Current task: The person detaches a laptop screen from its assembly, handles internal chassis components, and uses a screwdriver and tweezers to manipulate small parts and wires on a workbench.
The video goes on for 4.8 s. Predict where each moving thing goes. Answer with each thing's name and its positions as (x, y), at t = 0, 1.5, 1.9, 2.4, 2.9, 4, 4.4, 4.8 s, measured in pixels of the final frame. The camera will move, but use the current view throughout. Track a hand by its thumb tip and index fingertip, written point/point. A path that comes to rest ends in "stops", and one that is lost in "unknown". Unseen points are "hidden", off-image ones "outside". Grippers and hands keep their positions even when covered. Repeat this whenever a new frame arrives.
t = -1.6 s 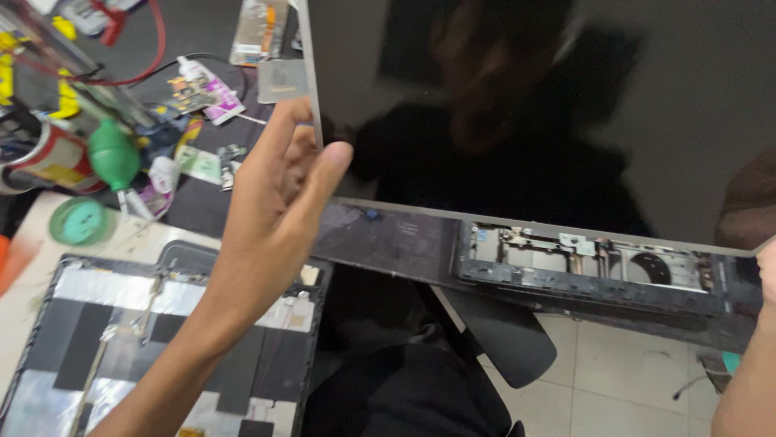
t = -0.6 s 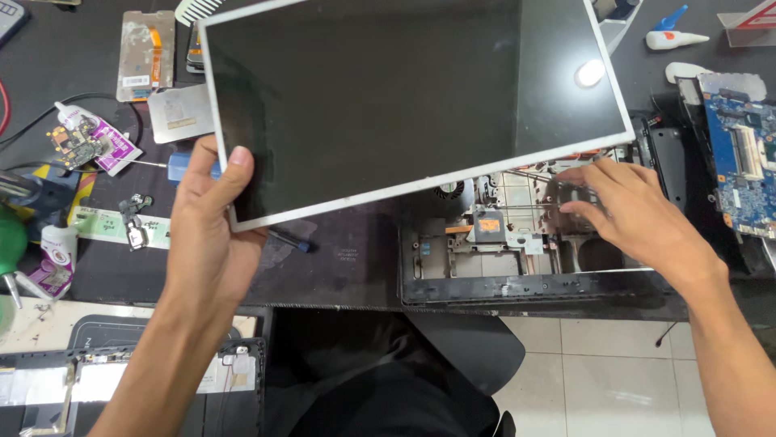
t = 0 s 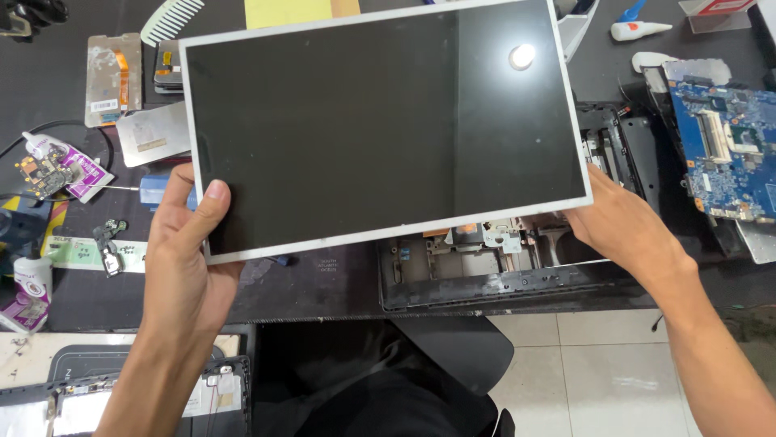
laptop LCD panel: (386, 127) (472, 112) (442, 138) (450, 185) (503, 199) (455, 315) (256, 369) (256, 369)
left hand: (220, 185)/(219, 175) (225, 179)/(233, 159) (252, 192)/(254, 184) (292, 217)/(290, 211) (397, 224)/(388, 225) (449, 225)/(427, 230) (281, 275)/(277, 252) (238, 317)/(228, 294)
right hand: (567, 203)/(555, 177) (661, 93)/(658, 87) (644, 166)/(647, 160) (662, 157)/(652, 141) (636, 205)/(640, 181) unknown

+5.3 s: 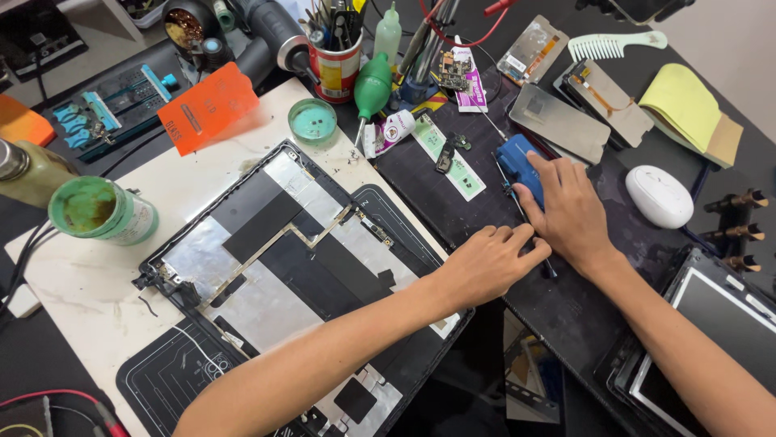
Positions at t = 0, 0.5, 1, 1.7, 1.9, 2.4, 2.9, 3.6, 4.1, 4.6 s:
blue electric tool with metal tip: (524, 168) (528, 172) (529, 178) (573, 179) (572, 175) (541, 185) stops
left hand: (512, 262)/(538, 246) (511, 264)/(539, 246) (509, 266)/(534, 248) (506, 275)/(534, 260) (505, 273)/(534, 258) (508, 269)/(533, 257) (520, 268)/(535, 257) (524, 268)/(538, 255) (534, 273)/(542, 255) (509, 276)/(543, 262)
right hand: (518, 189)/(533, 153) (521, 192)/(538, 157) (519, 202)/(537, 159) (583, 171)/(564, 163) (558, 191)/(568, 159) (504, 177)/(501, 162) (481, 164)/(487, 158) (351, 155)/(346, 142) (394, 256)/(411, 239) (461, 414)/(449, 389)

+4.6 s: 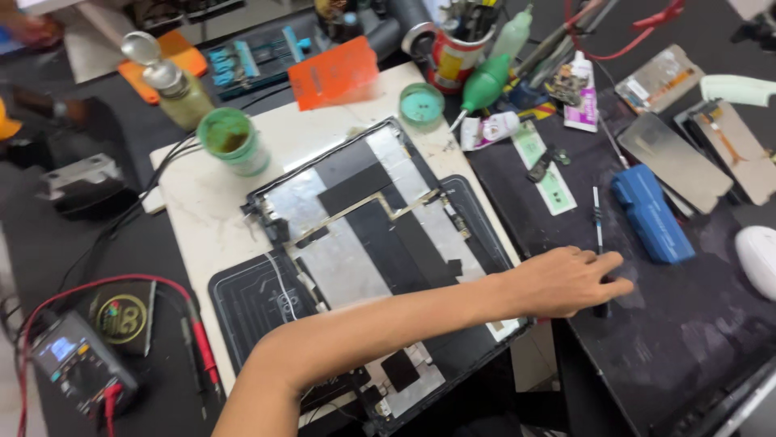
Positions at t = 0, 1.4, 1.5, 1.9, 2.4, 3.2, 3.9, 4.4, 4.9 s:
black display cable with connector: hidden (236, 248) (234, 251) (218, 244) (216, 248) (227, 246) (255, 239) (280, 230) (297, 247)
left hand: (583, 288)/(626, 282) (264, 252)/(230, 230) (252, 248)/(227, 229) (228, 240)/(219, 231) (225, 246)/(218, 229) (223, 271)/(213, 226) (240, 260)/(235, 231) (254, 266)/(259, 244) (286, 260)/(274, 245)
right hand: (516, 399)/(508, 372) (402, 317)/(382, 289) (391, 307)/(375, 279) (383, 286)/(370, 263) (291, 248)/(284, 233) (241, 219)/(230, 208) (250, 217)/(240, 209) (372, 241)/(348, 215) (411, 270)/(393, 241)

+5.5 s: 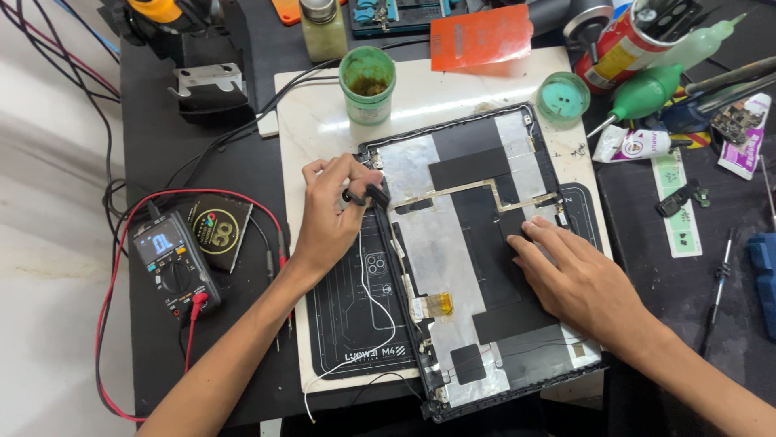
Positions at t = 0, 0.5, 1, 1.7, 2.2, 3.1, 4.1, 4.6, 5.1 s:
black display cable with connector: (370, 193) (378, 215) (377, 213) (378, 212) (377, 214) (392, 205) (379, 187) (383, 192) (388, 192)
left hand: (378, 182)/(374, 187) (396, 203)/(387, 195) (387, 213)/(391, 192) (381, 208)/(381, 197) (381, 205)/(381, 195) (381, 196)/(390, 176) (352, 182)/(357, 169) (355, 183)/(356, 172) (355, 186)/(363, 176)
right hand: (522, 269)/(518, 240) (479, 245)/(482, 222) (426, 206)/(404, 187) (431, 192)/(413, 180) (436, 202)/(409, 190) (602, 191)/(596, 177) (412, 342)/(434, 330) (422, 343)/(431, 334) (428, 329)/(435, 325)

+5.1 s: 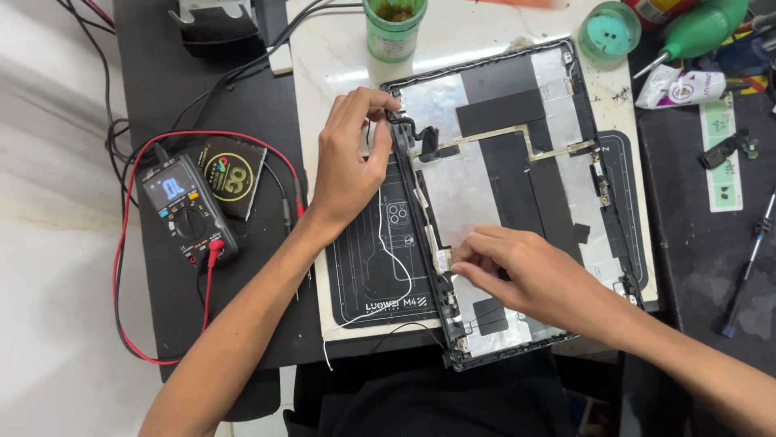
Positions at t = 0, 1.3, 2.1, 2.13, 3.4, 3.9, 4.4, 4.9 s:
black display cable with connector: (416, 131) (437, 111) stops
left hand: (383, 122)/(392, 109) (446, 294)/(440, 285) (449, 296)/(445, 285) (449, 296)/(444, 285) (437, 282)/(452, 283) (438, 269)/(437, 270) (444, 282)/(454, 271) (448, 271)/(463, 259)
right hand: (460, 275)/(465, 273) (457, 317)/(461, 296) (457, 315)/(457, 300) (457, 315)/(458, 300) (458, 300)/(464, 297) (458, 304)/(464, 301) (468, 300)/(465, 297) (464, 307)/(463, 292)

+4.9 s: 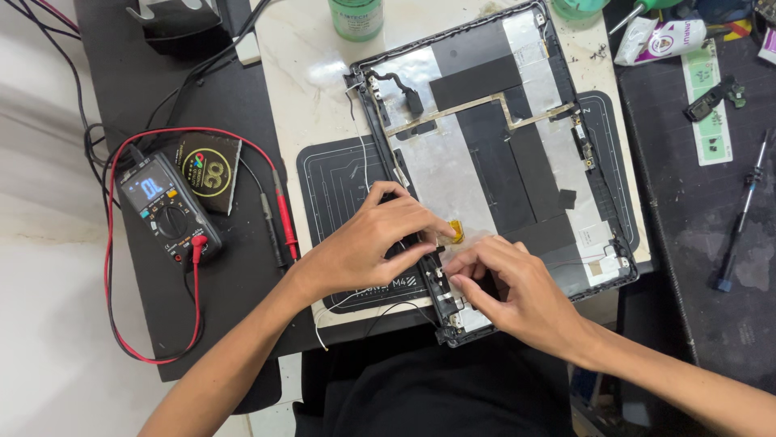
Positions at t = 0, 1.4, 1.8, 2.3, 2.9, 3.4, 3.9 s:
laptop lid back cover with foil lining: (491, 170) (491, 170) (502, 175) (504, 198) (540, 167) (451, 192) (426, 176)
black display cable with connector: (404, 89) (404, 89) (406, 88) (414, 97) (397, 128) (337, 261) (316, 247)
left hand: (432, 253)/(446, 239) (381, 181)/(383, 155) (365, 168)/(367, 142) (364, 166)/(362, 129) (311, 169)/(355, 151) (279, 171)/(303, 163) (260, 164)/(286, 159)
right hand: (453, 288)/(451, 273) (566, 254)/(566, 220) (633, 201)/(619, 177) (621, 194)/(607, 171) (634, 107)/(611, 83) (471, 86)/(453, 58) outside/(646, 14)

